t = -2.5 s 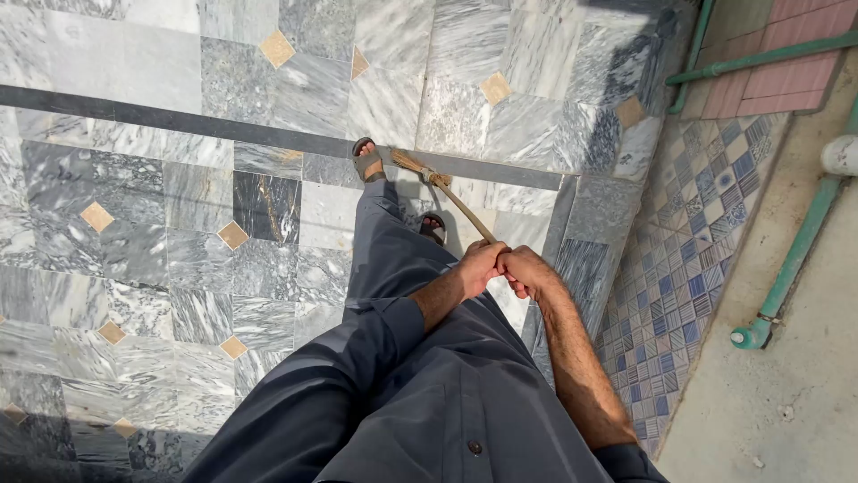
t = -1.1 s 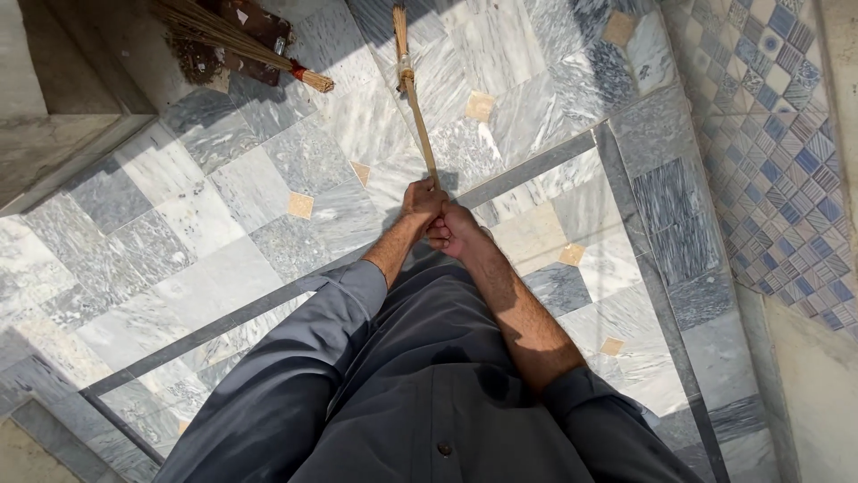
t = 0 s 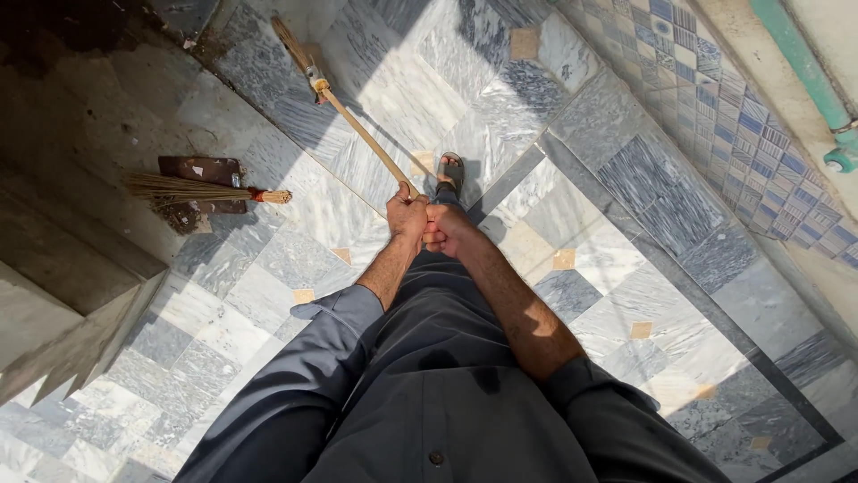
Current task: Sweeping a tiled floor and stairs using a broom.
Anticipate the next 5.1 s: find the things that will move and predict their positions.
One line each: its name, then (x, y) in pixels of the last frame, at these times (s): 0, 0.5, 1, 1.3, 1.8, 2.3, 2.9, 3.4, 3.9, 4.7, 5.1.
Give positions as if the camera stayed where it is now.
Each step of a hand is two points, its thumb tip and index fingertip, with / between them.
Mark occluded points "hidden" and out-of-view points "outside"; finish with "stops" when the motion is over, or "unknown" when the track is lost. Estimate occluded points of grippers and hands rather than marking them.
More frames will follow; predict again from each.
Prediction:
long-handled wooden broom: (351, 123) (527, 98) outside outside outside outside outside outside (294, 103) (249, 102) (121, 6)
left hand: (425, 200)/(407, 183) (493, 173)/(491, 158) (435, 92)/(416, 77) (436, 45)/(429, 31) (395, 31)/(397, 33) outside outside outside (321, 21)/(332, 32) outside/(286, 17) outside
right hand: (422, 214)/(431, 222) (473, 185)/(472, 196) (428, 112)/(434, 111) (424, 53)/(421, 66) (381, 44)/(387, 49) outside outside outside (329, 14)/outside outside outside

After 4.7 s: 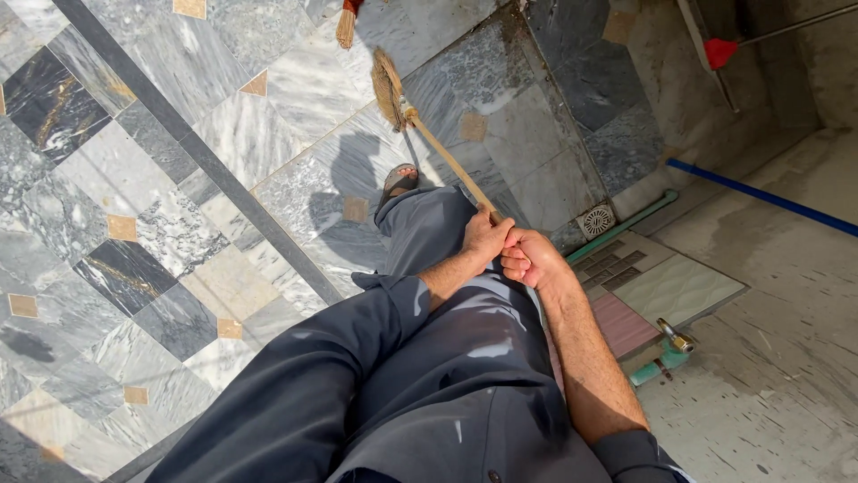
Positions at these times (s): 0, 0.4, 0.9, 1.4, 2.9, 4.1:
long-handled wooden broom: (440, 150) (548, 88) (478, 105) (419, 103) outside outside
left hand: (513, 222)/(494, 213) (548, 187)/(539, 153) (527, 196)/(510, 172) (488, 217)/(476, 191) (341, 45)/(341, 44) outside
right hand: (507, 242)/(524, 246) (529, 206)/(536, 215) (516, 213)/(528, 223) (476, 244)/(480, 247) (332, 71)/(342, 72) outside

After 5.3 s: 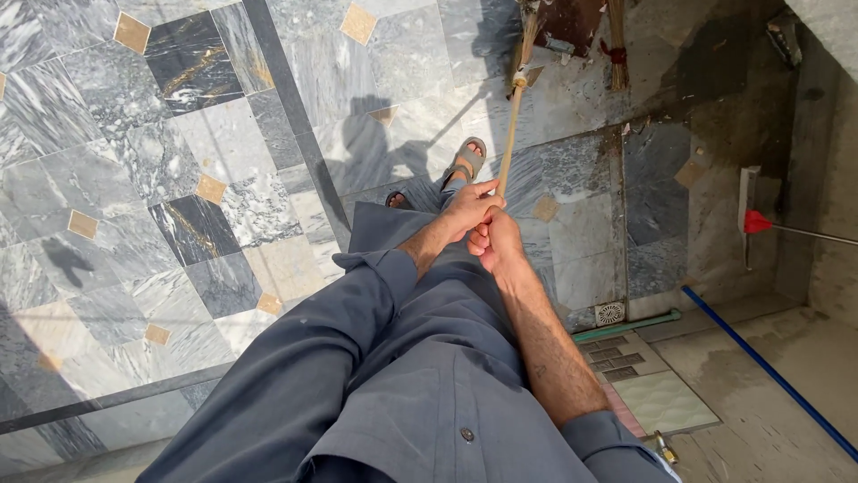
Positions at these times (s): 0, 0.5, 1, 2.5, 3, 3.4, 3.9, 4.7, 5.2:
long-handled wooden broom: (512, 123) (405, 8) outside outside outside outside outside outside outside
left hand: (502, 207)/(503, 192) (451, 118)/(438, 92) outside outside outside outside outside outside outside
right hand: (486, 217)/(489, 223) (444, 143)/(453, 144) outside/(438, 2) outside outside outside outside outside outside

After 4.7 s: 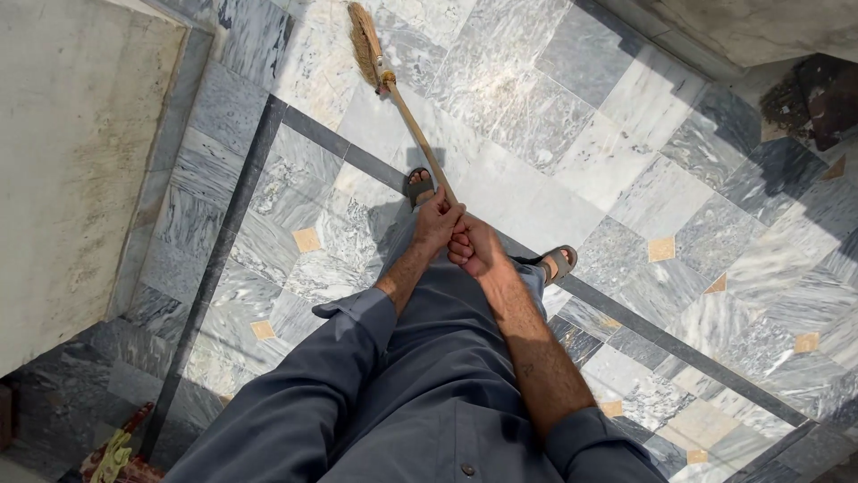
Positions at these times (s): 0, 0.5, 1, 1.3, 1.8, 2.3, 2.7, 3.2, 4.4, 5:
long-handled wooden broom: (409, 121) (460, 91) outside outside outside outside outside outside outside outside
left hand: (460, 205)/(450, 187) (434, 189)/(445, 169) (244, 52)/(245, 44) outside outside outside outside outside outside outside
right hand: (457, 226)/(464, 230) (413, 193)/(408, 202) (240, 71)/(243, 76) outside outside outside outside outside outside outside

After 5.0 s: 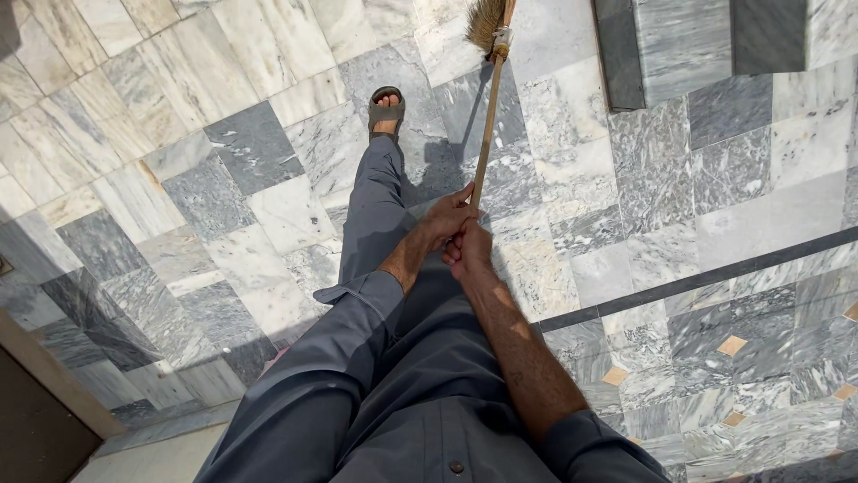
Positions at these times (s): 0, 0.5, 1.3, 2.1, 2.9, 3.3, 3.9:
long-handled wooden broom: (491, 110) outside outside outside outside outside outside
left hand: (480, 208)/(480, 192) (409, 111)/(398, 90) outside outside outside outside outside
right hand: (462, 222)/(462, 232) (399, 122)/(402, 128) outside outside outside outside outside

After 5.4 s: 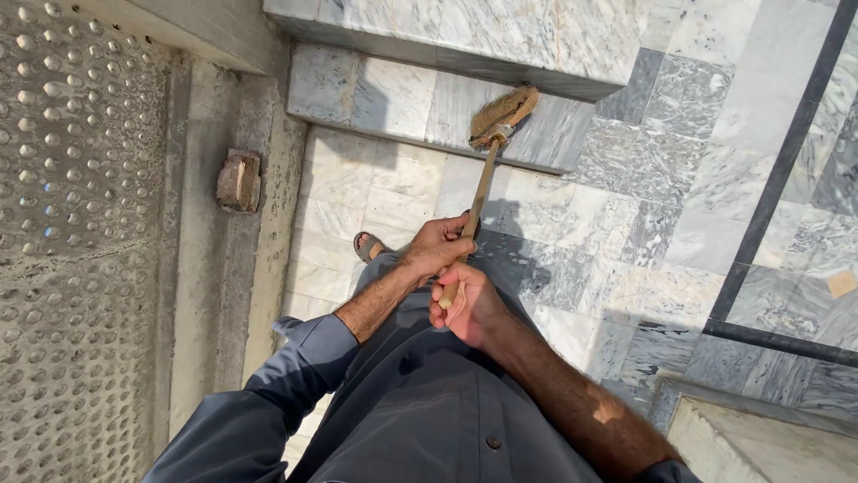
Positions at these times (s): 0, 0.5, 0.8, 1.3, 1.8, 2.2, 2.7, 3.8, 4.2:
long-handled wooden broom: (485, 181) (435, 195) (456, 208) (653, 238) (718, 199) (518, 97) outside outside outside
left hand: (472, 246)/(475, 221) (442, 260)/(431, 233) (490, 253)/(479, 253) (662, 307)/(640, 295) (701, 320)/(666, 259) (584, 194)/(551, 172) (422, 5)/outside outside outside
right hand: (447, 274)/(444, 274) (432, 294)/(430, 303) (486, 284)/(482, 284) (666, 345)/(659, 337) (680, 365)/(685, 366) (606, 246)/(605, 251) (442, 22)/(434, 24) outside outside

